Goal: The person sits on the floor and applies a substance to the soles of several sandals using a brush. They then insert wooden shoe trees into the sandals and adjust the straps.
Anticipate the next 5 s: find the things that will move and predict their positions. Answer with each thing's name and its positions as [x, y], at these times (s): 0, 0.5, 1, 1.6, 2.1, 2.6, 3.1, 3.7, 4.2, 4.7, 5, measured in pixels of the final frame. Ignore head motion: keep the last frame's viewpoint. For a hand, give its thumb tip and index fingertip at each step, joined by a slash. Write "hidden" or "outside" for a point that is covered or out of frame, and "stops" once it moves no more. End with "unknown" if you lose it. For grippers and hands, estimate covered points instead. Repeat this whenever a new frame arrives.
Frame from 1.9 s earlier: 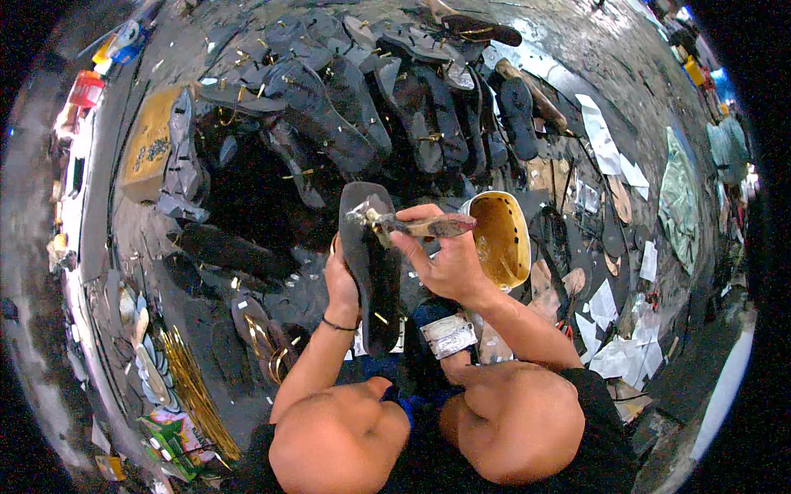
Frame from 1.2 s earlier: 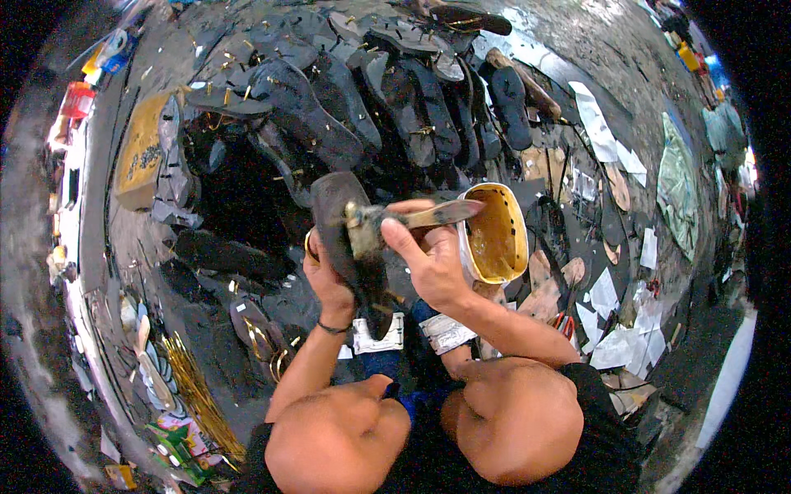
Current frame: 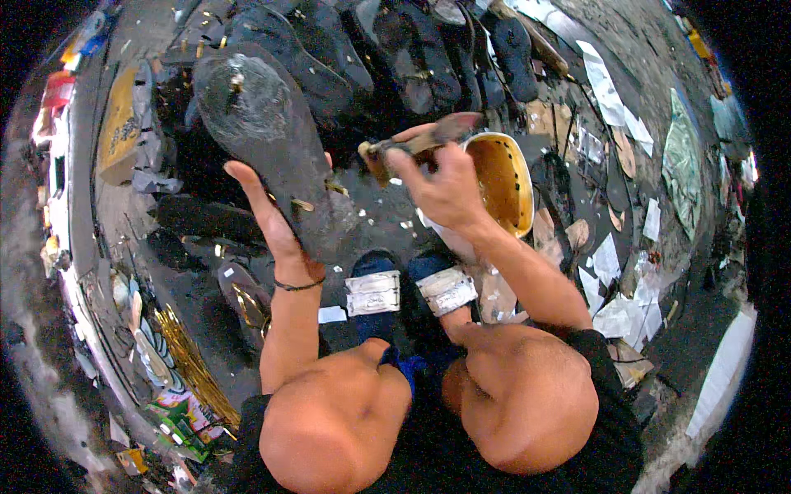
wooden-handled glue brush: [418, 141] [390, 164] [424, 173] [549, 112] [513, 162] [519, 170] [542, 217] [545, 234] [508, 157] [396, 147] [428, 128]
black-soled sandal with gold straps: [274, 148] [301, 154] [277, 153] [536, 49] [509, 52] stops
black-soled sandal with gold straps: [245, 299] [245, 299] [245, 299] [245, 299] [253, 299] [247, 304] [324, 299] [332, 278] [347, 234] [368, 237] [356, 210]
left hand: [235, 167]/[297, 140] [262, 168]/[318, 149] [233, 167]/[293, 137] [286, 312]/[235, 304] [275, 337]/[257, 334] [264, 327]/[261, 316] [322, 303]/[314, 289] [359, 283]/[337, 259] [312, 200]/[340, 189] [312, 183]/[350, 171] [300, 185]/[331, 172]
right hand: [380, 165]/[386, 155] [349, 209]/[350, 186] [393, 182]/[397, 182] [541, 90]/[533, 99] [506, 168]/[514, 161] [509, 174]/[520, 169] [536, 228]/[550, 220] [529, 249]/[538, 233] [477, 171]/[485, 143] [368, 181]/[374, 165] [379, 156]/[383, 145]

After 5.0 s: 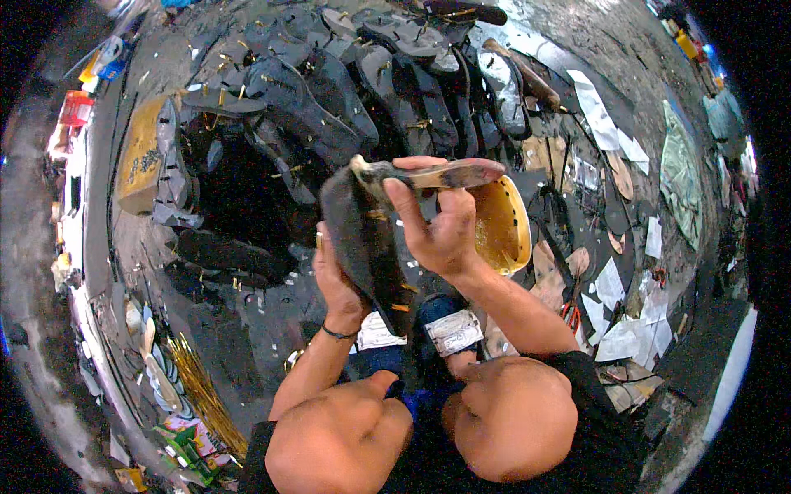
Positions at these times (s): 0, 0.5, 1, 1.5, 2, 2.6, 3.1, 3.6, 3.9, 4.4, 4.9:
wooden-handled glue brush: [426, 175] [414, 198] [382, 212] [394, 205] [408, 256] [564, 154] [528, 208] [521, 237] [384, 203] [401, 248] [436, 189]
black-soled sandal with gold straps: [366, 249] [337, 251] [325, 200] [319, 202] [326, 196] [543, 114] stops
black-soled sandal with dark straps: hidden [234, 355] [234, 355] [234, 355] [231, 351] [229, 350] [310, 289] [361, 297] [358, 268] [357, 258] [353, 306]
left hand: [315, 227]/[343, 215] [298, 256]/[354, 244] [293, 202]/[356, 200] [273, 207]/[321, 191] [282, 212]/[319, 192] [235, 355]/[215, 352] [307, 314]/[283, 288] [379, 302]/[365, 268] [314, 223]/[347, 208] [308, 229]/[348, 213] [327, 307]/[376, 309]
right hand: [384, 202]/[388, 192] [405, 200]/[399, 198] [353, 253]/[351, 240] [385, 212]/[386, 204] [392, 264]/[392, 256] [562, 157]/[565, 163] [517, 219]/[525, 212] [514, 243]/[508, 233] [373, 217]/[378, 197] [377, 241]/[386, 234] [440, 180]/[429, 181]

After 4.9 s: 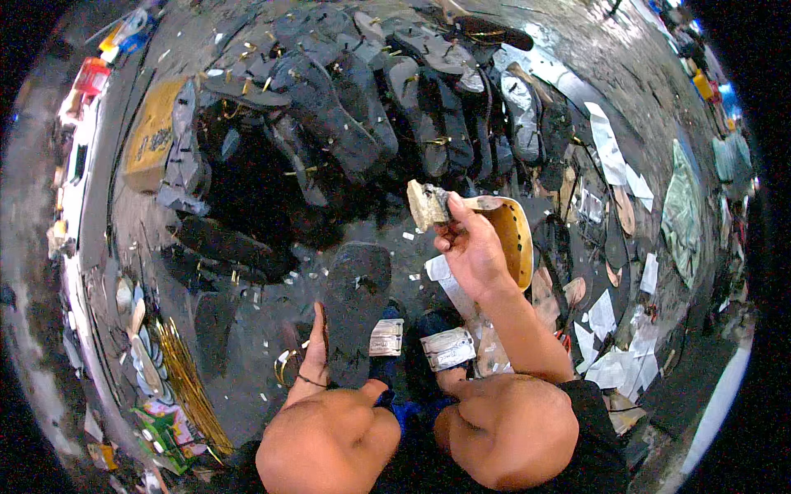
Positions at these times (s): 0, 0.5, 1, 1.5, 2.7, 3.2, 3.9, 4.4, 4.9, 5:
wooden-handled glue brush: [451, 205] [428, 203] [410, 221] [431, 217] [514, 233] [528, 231] [539, 273] [450, 198] [468, 188] [427, 228]
black-soled sandal with dark straps: [353, 311] [331, 204] [334, 208] [331, 209] [279, 226] stops
black-soled sandal with gold straps: [289, 358] [289, 358] [289, 358] [289, 358] [289, 358] [291, 343] [371, 247] [389, 261] [390, 246] [375, 245]
left hand: [327, 309]/[376, 316] [291, 203]/[345, 198] [287, 203]/[339, 194] [301, 207]/[345, 202] [316, 291]/[304, 286] [285, 358]/[283, 347] [401, 261]/[384, 230] [360, 223]/[383, 216] [348, 224]/[369, 212] [340, 233]/[368, 224]
right hand: [456, 197]/[444, 196] [398, 215]/[406, 207] [387, 238]/[395, 229] [396, 232]/[403, 223] [499, 230]/[497, 226] [518, 232]/[529, 228] [531, 276]/[527, 272] [416, 217]/[423, 202] [427, 204]/[432, 190] [411, 228]/[406, 219]

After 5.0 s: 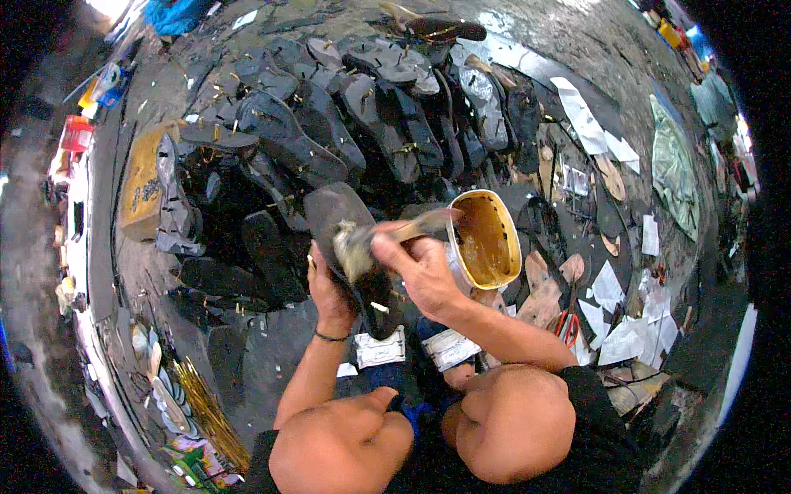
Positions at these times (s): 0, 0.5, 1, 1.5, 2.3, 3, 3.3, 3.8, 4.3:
wooden-handled glue brush: [395, 235] [413, 212] [381, 217] [420, 198] [481, 224] [500, 229] [520, 212] [539, 286] [355, 208]
black-soled sandal with gold straps: [355, 259] [351, 312] [326, 220] [288, 214] [352, 124] [361, 116] stops
black-soled sandal with dark straps: [226, 361] [226, 361] [226, 361] [226, 361] [226, 361] [222, 359] [255, 357] [348, 317] [351, 281]
left hand: [321, 254]/[347, 241] [321, 314]/[346, 302] [294, 229]/[343, 219] [256, 226]/[304, 208] [332, 144]/[333, 131] [220, 368]/[200, 366] [263, 381]/[237, 369] [375, 330]/[343, 299] [305, 246]/[330, 230]
right hand: [379, 237]/[374, 230] [414, 206]/[403, 208] [365, 241]/[367, 230] [393, 207]/[396, 201] [466, 226]/[462, 220] [488, 227]/[484, 224] [503, 220]/[511, 209] [531, 297]/[539, 292] [344, 229]/[343, 213]

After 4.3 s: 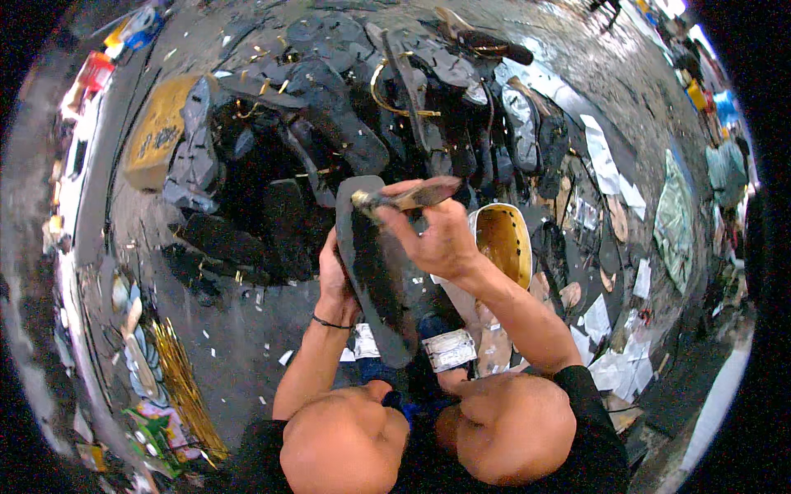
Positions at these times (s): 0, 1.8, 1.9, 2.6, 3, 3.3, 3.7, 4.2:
wooden-handled glue brush: [405, 196] [405, 269] [405, 268] [433, 234] [443, 231] [428, 222] [448, 196] [423, 258]
black-soled sandal with dark straps: [376, 269] [411, 211] [409, 210] [402, 208] [394, 201] [398, 192] [402, 195] [368, 193]
left hand: [333, 225]/[362, 214] [376, 238]/[378, 220] [376, 238]/[376, 220] [334, 216]/[375, 207] [324, 210]/[365, 195] [310, 199]/[364, 191] [316, 200]/[371, 189] [331, 207]/[386, 206]
right hand: [389, 215]/[392, 198] [400, 291]/[408, 273] [400, 288]/[407, 269] [416, 262]/[417, 249] [414, 249]/[416, 243] [401, 239]/[405, 231] [407, 206]/[415, 197] [382, 278]/[386, 259]

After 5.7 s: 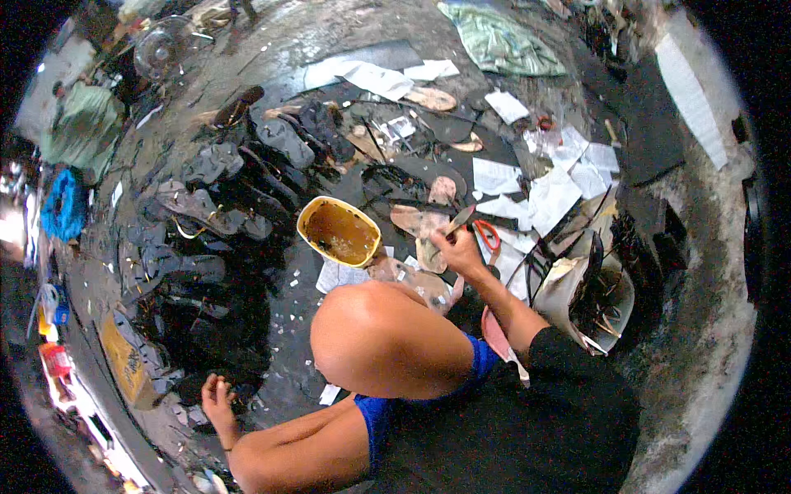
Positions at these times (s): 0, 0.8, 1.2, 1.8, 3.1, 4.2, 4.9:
wooden-handled glue brush: [452, 226] [523, 217] [533, 212] [530, 213] [519, 168] [424, 211] [443, 188]
yellow glue tub: [339, 231] [337, 235] [342, 202] [386, 123] [392, 124] stops
dark glue-stained sheet: hidden hidden hidden [520, 168] [454, 168] [399, 233] [412, 223]
white paper sheet: [552, 199] [552, 199] [552, 199] [552, 199] [485, 110] hidden hidden
left hand: [220, 384]/[214, 374] [315, 259]/[310, 256] [317, 241]/[316, 232] [371, 144]/[365, 142] [478, 188]/[471, 169] [398, 219]/[386, 214] [418, 228]/[414, 212]
right hand: [434, 234]/[441, 236] [525, 205]/[513, 213] [539, 202]/[527, 205] [537, 203]/[525, 206] [545, 156]/[531, 155] [429, 209]/[435, 220] [437, 204]/[450, 184]

